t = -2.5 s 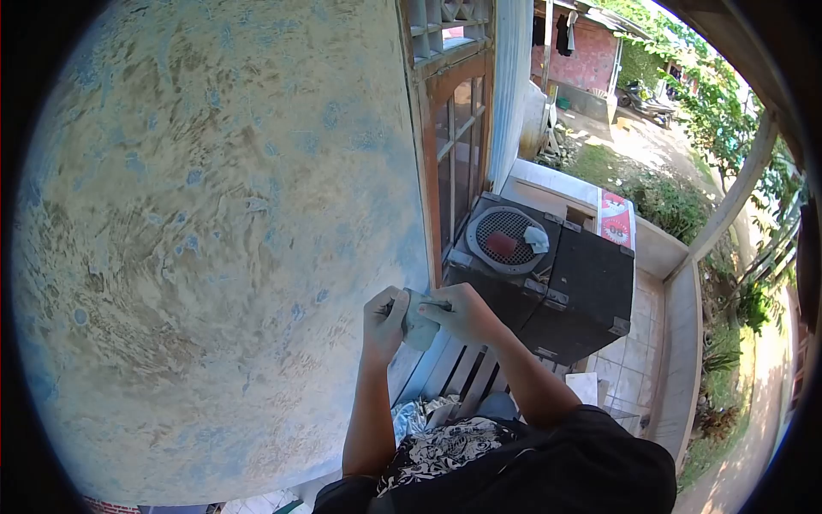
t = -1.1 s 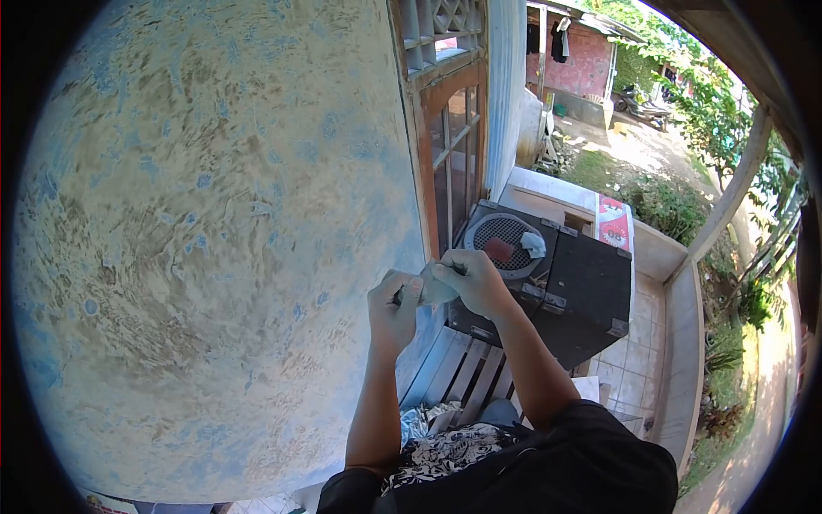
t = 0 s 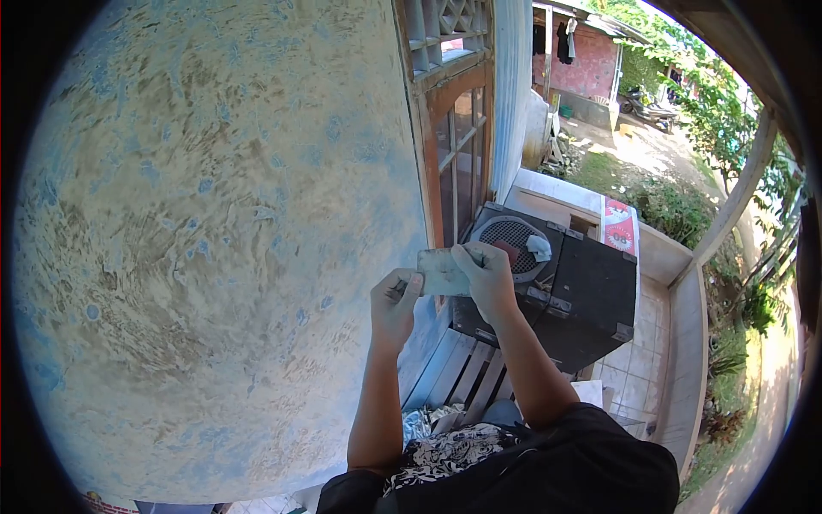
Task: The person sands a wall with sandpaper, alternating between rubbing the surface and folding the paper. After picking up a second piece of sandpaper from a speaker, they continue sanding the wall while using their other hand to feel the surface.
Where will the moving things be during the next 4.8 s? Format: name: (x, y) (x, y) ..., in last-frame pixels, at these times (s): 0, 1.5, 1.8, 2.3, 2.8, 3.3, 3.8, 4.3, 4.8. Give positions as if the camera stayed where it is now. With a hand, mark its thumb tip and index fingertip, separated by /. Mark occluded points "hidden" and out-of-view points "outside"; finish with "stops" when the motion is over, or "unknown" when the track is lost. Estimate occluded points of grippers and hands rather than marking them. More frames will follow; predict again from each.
worn grey-blue sandpaper piece: (443, 272) (405, 270) (416, 222) (433, 179) (395, 163) (398, 142) (368, 144) (338, 177) (377, 168)
left hand: (410, 270)/(421, 278) (372, 252)/(383, 262) (386, 233)/(400, 250) (369, 205)/(362, 189) (352, 218)/(326, 186) (334, 230)/(282, 204) unknown
right hand: (453, 249)/(449, 258) (415, 280)/(397, 260) (413, 233)/(404, 223) (430, 175)/(429, 172) (390, 165)/(388, 147) (385, 146)/(389, 128) (358, 150)/(354, 135) (344, 176)/(334, 160) (359, 179)/(352, 164)

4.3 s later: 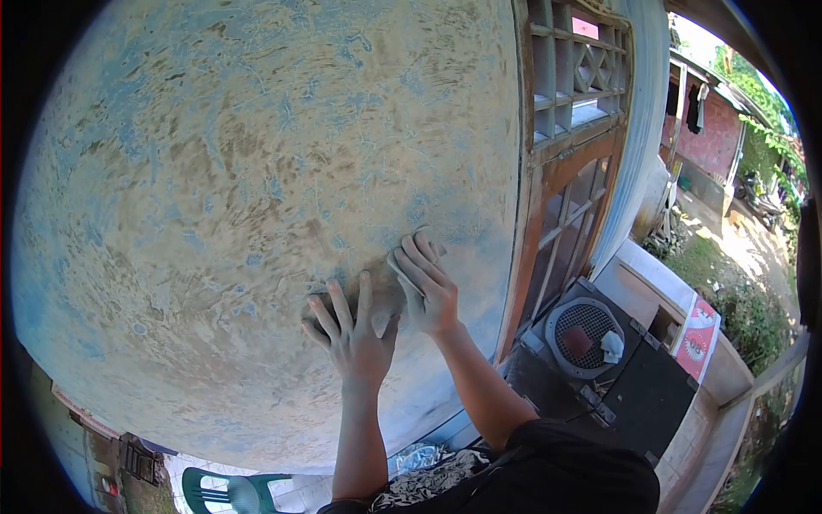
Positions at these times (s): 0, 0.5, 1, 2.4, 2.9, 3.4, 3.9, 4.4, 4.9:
worn grey-blue sandpaper piece: (414, 260) (463, 252) (467, 229) (413, 279) (459, 237) (457, 251) (470, 247) stops
right hand: (421, 259)/(413, 239) (440, 259)/(436, 240) (460, 237)/(462, 212) (416, 288)/(404, 270) (453, 237)/(455, 216) (443, 260)/(440, 241) (461, 261)/(451, 247) (458, 260)/(451, 247) (453, 258)/(448, 245)

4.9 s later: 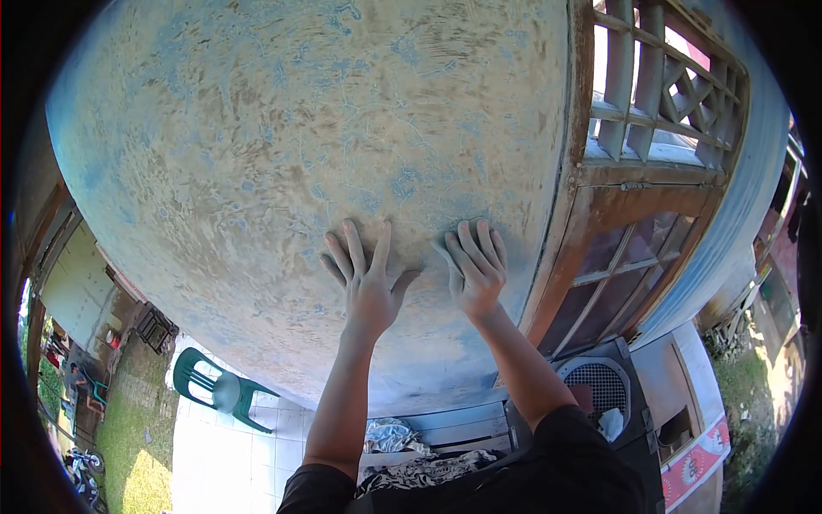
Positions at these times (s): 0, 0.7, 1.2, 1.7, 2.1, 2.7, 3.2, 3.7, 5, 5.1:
worn grey-blue sandpaper piece: (467, 249) (414, 233) (443, 240) (425, 228) (450, 227) (434, 261) (392, 330) (349, 349) (340, 363) (338, 362)
left hand: (414, 275)/(381, 224) (416, 278)/(380, 226) (417, 282)/(359, 227) (419, 283)/(365, 227) (422, 285)/(373, 229) (411, 287)/(376, 235) (378, 323)/(387, 327) (352, 338)/(353, 350) (337, 346)/(345, 354) (335, 345)/(344, 352)
right hand: (450, 251)/(448, 235) (415, 242)/(404, 221) (444, 244)/(433, 230) (428, 234)/(417, 219) (450, 233)/(454, 215) (429, 270)/(427, 251) (394, 318)/(397, 320) (341, 336)/(358, 354) (338, 357)/(350, 371) (332, 354)/(341, 366)

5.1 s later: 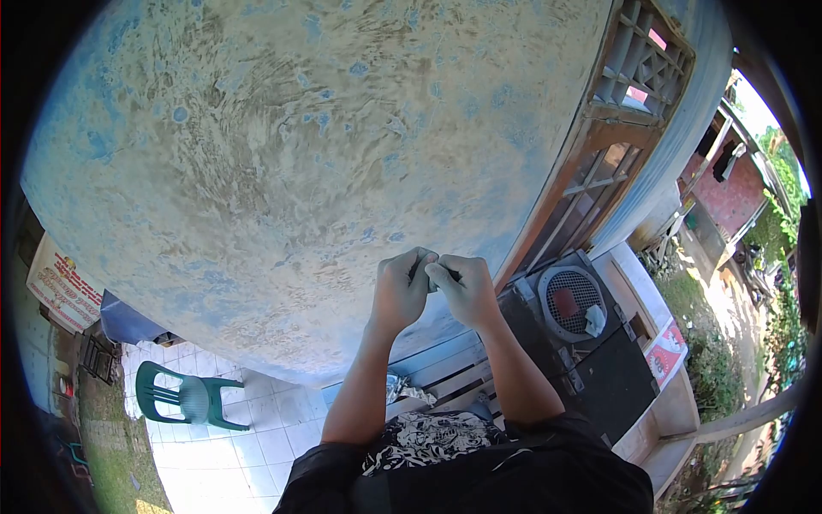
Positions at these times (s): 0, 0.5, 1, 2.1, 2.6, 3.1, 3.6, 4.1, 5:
worn grey-blue sandpaper piece: (432, 275) (422, 251) (442, 247) (429, 235) (475, 292) (462, 297) (456, 285) (460, 280) (554, 300)
left hand: (429, 255)/(432, 264) (408, 226)/(418, 238) (429, 235)/(438, 249) (428, 244)/(436, 242) (462, 275)/(454, 275) (458, 273)/(458, 288) (442, 261)/(444, 270) (450, 262)/(447, 277) (546, 284)/(540, 287)
right hand: (426, 266)/(432, 280) (432, 257)/(438, 274) (443, 252)/(438, 268) (444, 267)/(445, 281) (478, 279)/(482, 288) (469, 263)/(473, 275) (465, 262)/(460, 279) (457, 275)/(456, 288) (568, 299)/(568, 303)

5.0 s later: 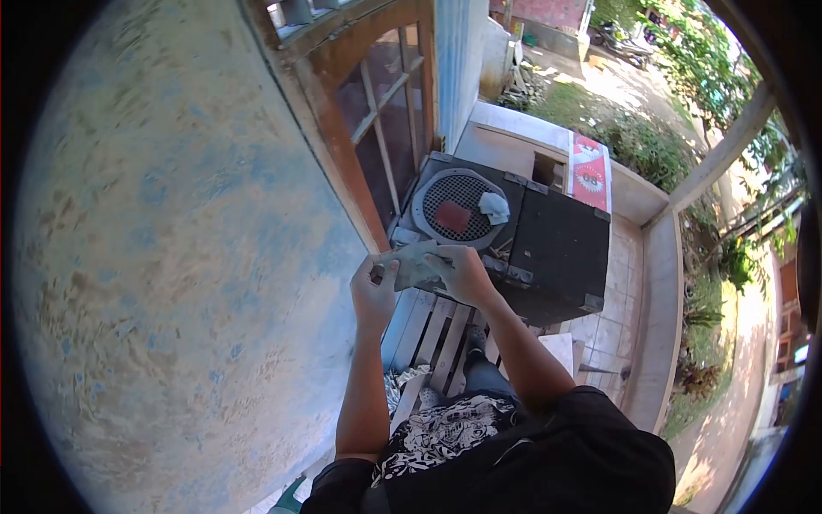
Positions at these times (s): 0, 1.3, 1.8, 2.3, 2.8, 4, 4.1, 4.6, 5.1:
worn grey-blue sandpaper piece: (416, 266) (525, 222) stops
worn grey-blue sandpaper piece: (493, 206) (493, 206) (495, 203) (495, 204) (521, 207) (524, 232) stops
worn grey-blue sandpaper piece: hidden (493, 197) (492, 199) (491, 200) (500, 199) (500, 206) (503, 205) (502, 172) (424, 181)
left hand: (395, 260)/(393, 264) (495, 215)/(494, 198) (494, 215)/(486, 193) (491, 218)/(486, 198) (493, 211)/(488, 192) (495, 210)/(488, 197) (495, 207)/(489, 194) (499, 170)/(501, 173) (421, 177)/(422, 177)
right hand: (428, 258)/(433, 258) (537, 221)/(541, 221) (505, 209)/(509, 209) (501, 211)/(506, 210) (527, 208)/(529, 208) (524, 218)/(529, 219) (518, 206)/(520, 209) (508, 161)/(507, 159) (439, 168)/(441, 173)

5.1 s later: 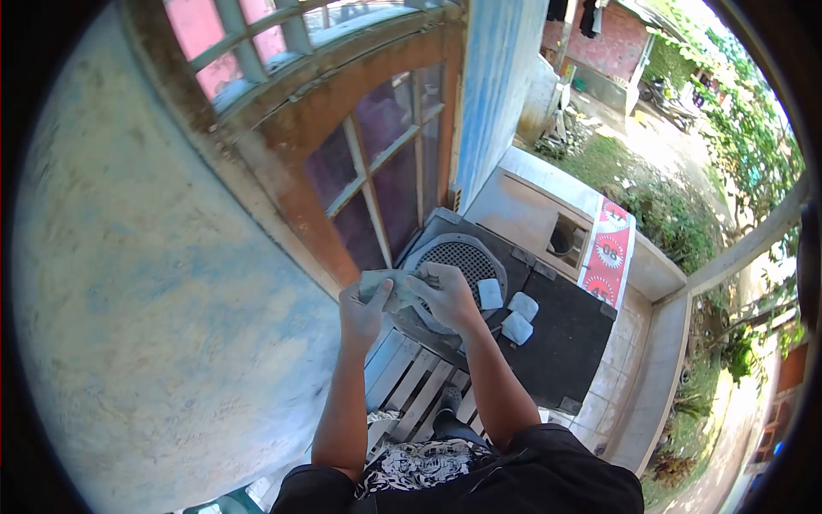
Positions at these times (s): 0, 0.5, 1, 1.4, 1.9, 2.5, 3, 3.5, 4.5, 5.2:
worn grey-blue sandpaper piece: (390, 289) (229, 396) (194, 454) (188, 466) (199, 473) (163, 455) (155, 445) (132, 423) (109, 330) (142, 370)
left hand: (389, 283)/(392, 279) (217, 393)/(223, 384) (174, 446)/(192, 449) (173, 468)/(186, 471) (172, 451)/(188, 458) (138, 450)/(157, 450) (135, 445)/(143, 441) (133, 439)/(130, 433) (136, 426)/(90, 443) (146, 417)/(94, 428)
right hand: (410, 279)/(414, 281) (231, 373)/(246, 384) (186, 446)/(197, 444) (185, 458)/(198, 459) (183, 470)/(197, 470) (176, 468)/(172, 454) (153, 442)/(144, 427) (132, 430)/(121, 407) (113, 346)/(98, 326) (144, 382)/(131, 360)

